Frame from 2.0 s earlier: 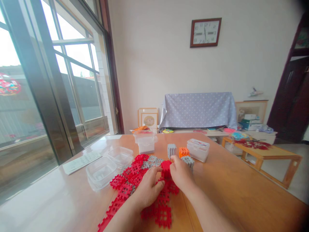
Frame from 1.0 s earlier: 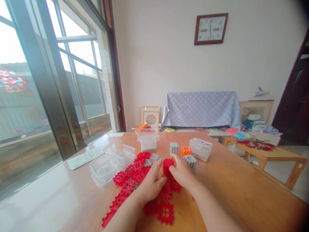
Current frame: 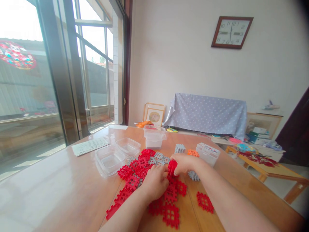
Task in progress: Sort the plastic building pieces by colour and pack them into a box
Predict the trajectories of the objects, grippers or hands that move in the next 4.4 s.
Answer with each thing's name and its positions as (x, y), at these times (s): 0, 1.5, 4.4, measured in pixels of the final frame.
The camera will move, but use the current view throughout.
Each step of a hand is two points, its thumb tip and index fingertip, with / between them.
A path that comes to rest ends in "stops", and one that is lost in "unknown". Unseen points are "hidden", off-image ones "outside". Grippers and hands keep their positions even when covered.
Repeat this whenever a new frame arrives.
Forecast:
left hand: (164, 180)/(169, 176) (172, 196)/(168, 183) (173, 155)/(171, 165)
right hand: (177, 176)/(173, 167) (180, 183)/(179, 187) (188, 163)/(180, 164)

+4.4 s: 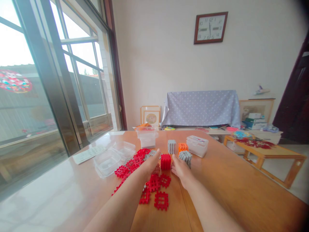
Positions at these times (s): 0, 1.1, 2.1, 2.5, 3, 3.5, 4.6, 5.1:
stack of red waffle pieces: (166, 162) (166, 161) (168, 158) (169, 155) (170, 154) (168, 155) stops
red waffle piece: hidden hidden hidden hidden hidden (193, 181) (188, 185) (174, 186)
left hand: (160, 150)/(161, 159) (165, 171)/(161, 161) (164, 165)/(163, 157) (167, 162)/(164, 155) (168, 159)/(164, 154) (156, 160)/(157, 154) (147, 164)/(150, 161) (154, 174)/(159, 172)

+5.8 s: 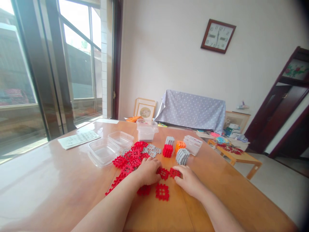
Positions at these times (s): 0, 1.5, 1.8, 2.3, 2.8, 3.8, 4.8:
red waffle piece: (164, 173) (174, 169) (174, 171) (174, 171) (174, 172) (175, 172) hidden
red waffle piece: (154, 175) (154, 175) (154, 175) (154, 175) (153, 171) (166, 172) (174, 168)
left hand: (159, 177)/(160, 172) (165, 165)/(165, 160) (163, 164)/(164, 163) (158, 160)/(159, 159) (155, 170)/(154, 164) (172, 166)/(166, 161) (170, 167)/(170, 167)
right hand: (178, 177)/(172, 169) (178, 172)/(177, 161) (179, 175)/(177, 166) (179, 177)/(176, 169) (179, 174)/(176, 167) (172, 182)/(172, 163) (176, 175)/(177, 163)

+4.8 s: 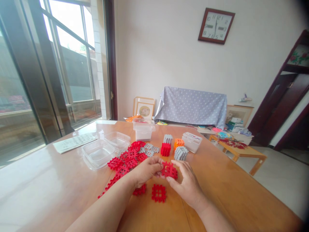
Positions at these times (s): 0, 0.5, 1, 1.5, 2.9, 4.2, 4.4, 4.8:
red waffle piece: (171, 172) (172, 172) (172, 173) (171, 172) (171, 172) (168, 167) stops
red waffle piece: (159, 193) (159, 193) (159, 193) (159, 193) (159, 193) (167, 164) (168, 165) (169, 164)
left hand: (165, 167)/(165, 167) (157, 157)/(156, 157) (158, 163)/(158, 160) (165, 172)/(163, 166) (164, 171)/(163, 166) (164, 168)/(161, 164) (166, 169)/(161, 163) (165, 165)/(161, 164)
right hand: (172, 176)/(173, 163) (176, 174)/(176, 166) (176, 176)/(175, 164) (182, 173)/(180, 168) (179, 171)/(178, 167) (171, 173)/(175, 160) stops

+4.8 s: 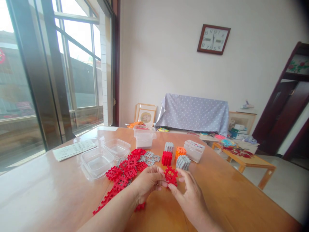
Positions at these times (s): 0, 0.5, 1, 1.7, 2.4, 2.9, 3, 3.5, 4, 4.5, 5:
red waffle piece: hidden hidden hidden (150, 184) (151, 180) (160, 176) (165, 179) (170, 175) (169, 176) (168, 180) (171, 178)
left hand: (166, 177)/(162, 175) (167, 178)/(166, 175) (167, 178)/(164, 173) (154, 172)/(154, 170) (151, 185)/(154, 175) (162, 185)/(167, 166) (166, 189)/(171, 168) (169, 182)/(168, 170) (164, 172)/(163, 170) (165, 173)/(163, 173) (159, 169)/(158, 168)
right hand: (174, 185)/(177, 170) (175, 184)/(175, 173) (178, 185)/(177, 170) (178, 187)/(176, 173) (177, 183)/(177, 171) (178, 182)/(176, 179) (177, 183)/(175, 183) (179, 180)/(178, 186) (177, 183)/(177, 174) (173, 188)/(172, 175) (177, 183)/(177, 174)

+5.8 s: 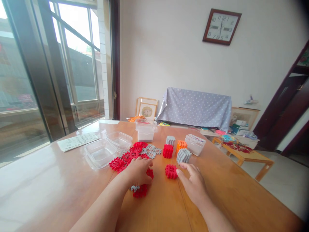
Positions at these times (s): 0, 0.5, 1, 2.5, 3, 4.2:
red waffle piece: (150, 173) (160, 168) (168, 168) (170, 169) (172, 168) (176, 170)
left hand: (150, 181)/(152, 169) (162, 162)/(162, 161) (164, 160)/(167, 164) (165, 160)/(164, 166) (166, 171)/(165, 167) (175, 167)/(174, 165)
right hand: (180, 171)/(180, 165) (181, 171)/(180, 164) (176, 175)/(174, 165) (179, 173)/(179, 170) (183, 174)/(182, 173) (182, 175)/(182, 178)

